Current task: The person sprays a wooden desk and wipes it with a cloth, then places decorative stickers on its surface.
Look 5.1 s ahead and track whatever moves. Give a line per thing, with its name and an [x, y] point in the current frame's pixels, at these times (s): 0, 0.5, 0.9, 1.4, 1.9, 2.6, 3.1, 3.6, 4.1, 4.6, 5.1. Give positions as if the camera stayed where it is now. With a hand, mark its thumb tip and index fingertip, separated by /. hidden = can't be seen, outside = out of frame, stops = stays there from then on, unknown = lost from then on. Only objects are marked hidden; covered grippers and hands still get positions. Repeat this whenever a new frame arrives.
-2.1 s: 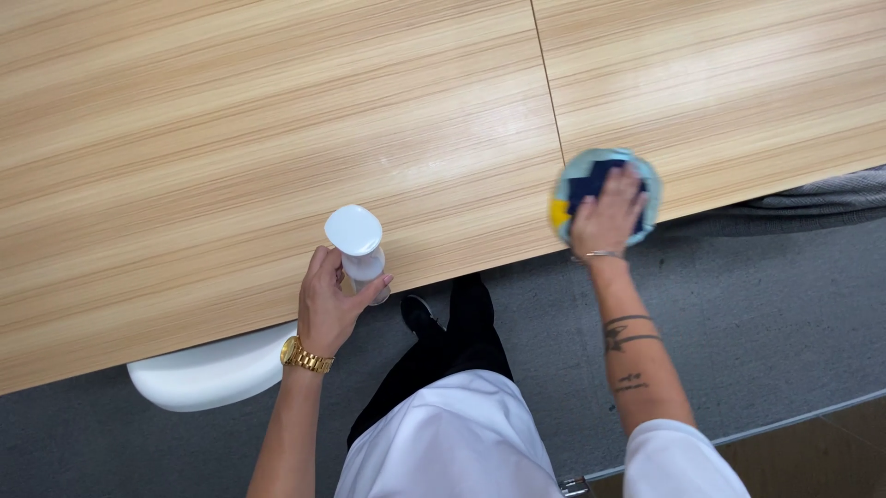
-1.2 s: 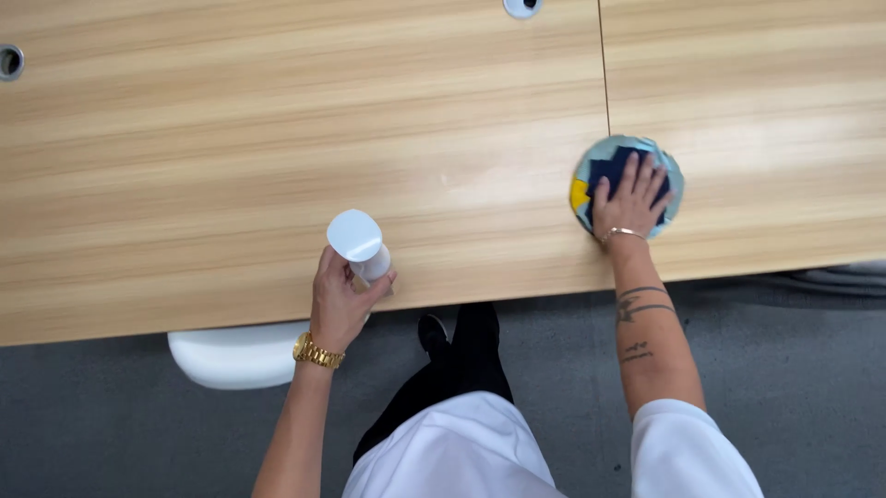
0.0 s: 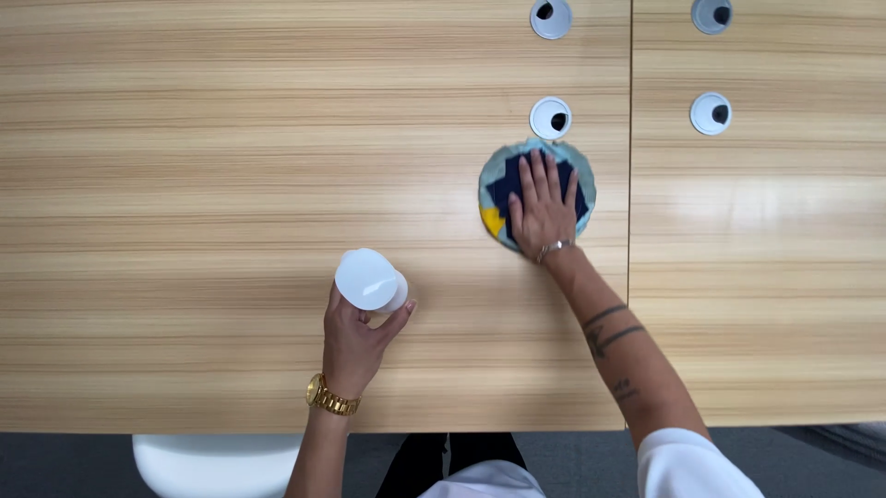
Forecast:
white spray bottle: [374, 284] [395, 223] [394, 189] [375, 214] [411, 174] [379, 198] [333, 224] [246, 284] [185, 375] outside outside
round blue patchwork cloth: [537, 196] [505, 100] [515, 237] [561, 80] [506, 218] [442, 203] [500, 84] [342, 355] [389, 151] [189, 369] [396, 395]
left hand: [412, 304]/[380, 276] [436, 240]/[394, 206] [439, 208]/[404, 182] [418, 231]/[378, 197] [457, 195]/[424, 171] [430, 220]/[392, 200] [381, 238]/[338, 215] [302, 287]/[265, 280] [235, 373]/[196, 364] outside outside
right hand: [513, 197]/[525, 159] [480, 105]/[490, 62] [493, 248]/[497, 208] [536, 79]/[551, 38] [489, 230]/[489, 188] [431, 225]/[434, 178] [470, 100]/[496, 55] [331, 392]/[314, 354] [368, 178]/[377, 124] [171, 404]/[155, 355] [374, 413]/[380, 360]

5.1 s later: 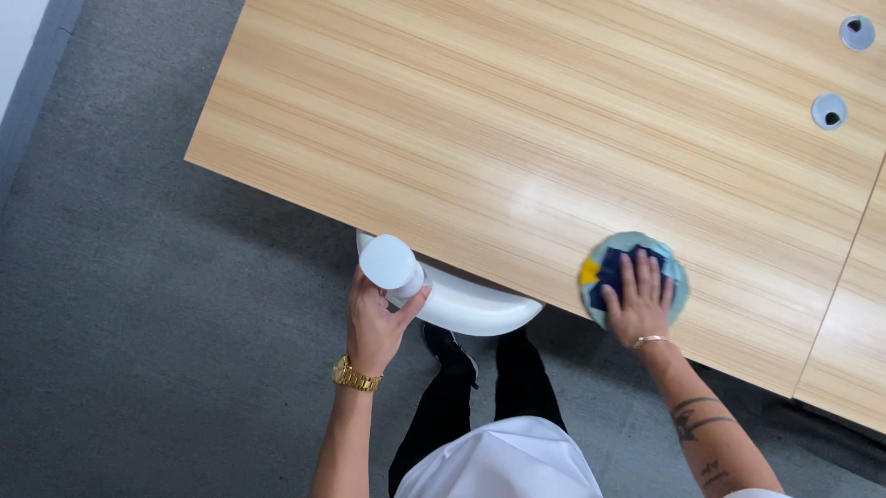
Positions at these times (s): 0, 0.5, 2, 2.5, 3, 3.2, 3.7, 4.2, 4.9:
white spray bottle: [395, 270] [390, 282] [438, 226] [414, 196] [421, 211] [440, 226] [436, 302] [525, 281] [633, 235]
round blue patchwork cloth: [633, 281] [512, 229] [587, 18] [434, 87] [647, 119] [638, 184] [447, 307] [602, 318] [727, 98]
left hand: [428, 291]/[399, 258] [429, 299]/[396, 268] [481, 241]/[458, 218] [459, 210]/[433, 187] [461, 231]/[434, 204] [475, 248]/[447, 216] [469, 328]/[449, 295] [550, 311]/[527, 267] [661, 255]/[641, 226]
right hand: [605, 288]/[626, 253] [484, 247]/[497, 206] [552, 28]/outside [420, 116]/[404, 67] [625, 122]/[643, 88] [612, 188]/[637, 155] [424, 330]/[418, 292] [576, 326]/[592, 292] [700, 98]/[726, 64]

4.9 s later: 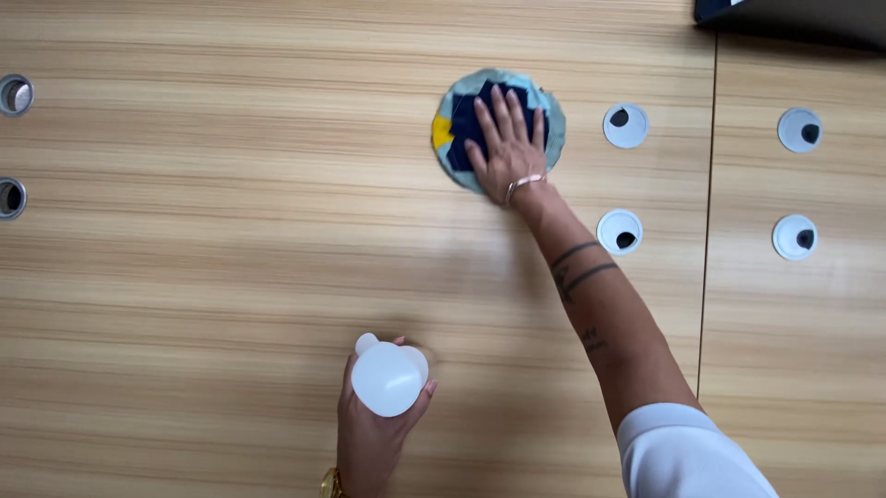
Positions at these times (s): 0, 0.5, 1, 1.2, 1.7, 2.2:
white spray bottle: [389, 375] [399, 345] [444, 349] [484, 343] [530, 337] [524, 329]
round blue patchwork cloth: [498, 131] [626, 124] [600, 185] [581, 286] [736, 239] [761, 188]
left hand: [434, 384]/[402, 356] [442, 356]/[414, 333] [486, 370]/[454, 338] [526, 370]/[496, 333] [571, 366]/[541, 320] [562, 360]/[533, 309]
right hand: [468, 145]/[480, 98] [597, 124]/[620, 87] [572, 196]/[590, 153] [556, 301]/[562, 257] [708, 244]/[732, 206] [732, 188]/[765, 153]

